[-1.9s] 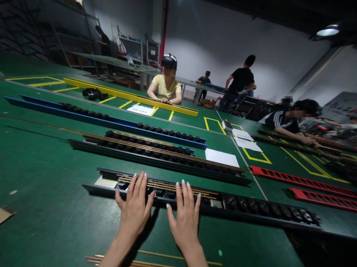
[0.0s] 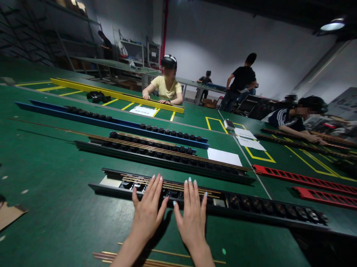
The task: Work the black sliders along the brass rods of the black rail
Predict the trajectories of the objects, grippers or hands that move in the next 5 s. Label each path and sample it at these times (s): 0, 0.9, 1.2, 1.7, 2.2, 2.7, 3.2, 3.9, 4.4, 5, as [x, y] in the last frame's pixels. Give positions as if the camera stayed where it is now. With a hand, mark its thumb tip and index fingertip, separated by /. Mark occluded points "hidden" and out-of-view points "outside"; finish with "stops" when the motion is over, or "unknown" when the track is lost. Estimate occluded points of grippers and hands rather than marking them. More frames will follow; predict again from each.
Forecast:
left hand: [164, 197]/[164, 179] [162, 196]/[162, 178] [160, 195]/[161, 177] [159, 194]/[160, 176] [159, 194]/[159, 177] [159, 195]/[160, 178] [162, 197]/[163, 179] [167, 201]/[171, 182] [170, 203]/[175, 184] [172, 204]/[176, 185]
right hand: [177, 201]/[186, 182] [181, 201]/[188, 182] [183, 200]/[192, 182] [182, 201]/[192, 182] [182, 200]/[192, 182] [181, 201]/[191, 183] [178, 203]/[187, 183] [175, 206]/[181, 185] [176, 208]/[178, 187] [178, 209]/[176, 188]

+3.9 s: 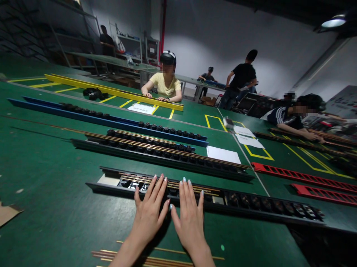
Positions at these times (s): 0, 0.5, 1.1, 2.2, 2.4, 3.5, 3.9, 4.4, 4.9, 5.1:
left hand: [165, 200]/[169, 181] [168, 202]/[173, 183] [170, 202]/[174, 184] [161, 196]/[162, 178] [159, 194]/[159, 176] [155, 191]/[151, 174] [154, 189]/[146, 173] [150, 187]/[142, 171] [144, 184]/[132, 169] [142, 183]/[130, 169]
right hand: [174, 204]/[180, 184] [174, 206]/[176, 185] [176, 208]/[174, 186] [179, 202]/[184, 182] [180, 201]/[186, 182] [181, 199]/[192, 181] [185, 198]/[196, 181] [186, 197]/[200, 181] [190, 195]/[205, 181] [192, 195]/[207, 181]

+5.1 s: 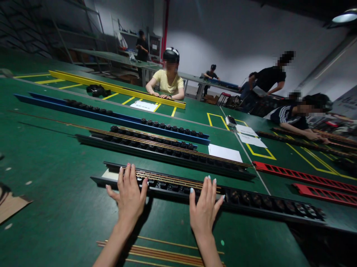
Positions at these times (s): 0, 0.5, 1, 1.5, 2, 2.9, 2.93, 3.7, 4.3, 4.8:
right hand: [194, 191]/[209, 178] [197, 190]/[210, 177] [196, 190]/[208, 177] [196, 190]/[208, 178] [197, 190]/[208, 178] [204, 192]/[205, 178] stops

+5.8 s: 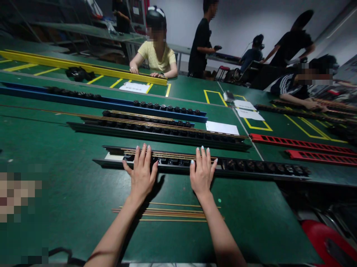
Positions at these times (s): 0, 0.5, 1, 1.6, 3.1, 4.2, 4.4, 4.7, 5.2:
left hand: [155, 162]/[150, 147] [157, 163]/[152, 147] [157, 163]/[154, 148] [160, 164]/[157, 149] [171, 169]/[170, 153] [173, 171]/[177, 155] unknown
right hand: [195, 162]/[198, 148] [192, 163]/[197, 148] [187, 165]/[192, 150] [187, 166]/[191, 150] [179, 168]/[185, 152] [179, 172]/[178, 155] stops

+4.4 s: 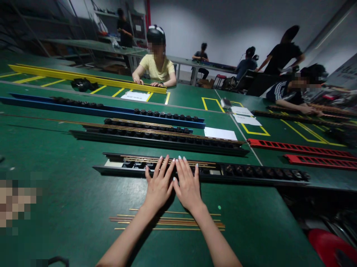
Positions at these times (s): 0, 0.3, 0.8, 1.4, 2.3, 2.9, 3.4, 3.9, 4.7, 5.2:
right hand: [177, 178]/[176, 161] [177, 178]/[176, 161] [176, 177]/[175, 161] [178, 175]/[181, 159] [183, 172]/[187, 158] [185, 172]/[190, 158] stops

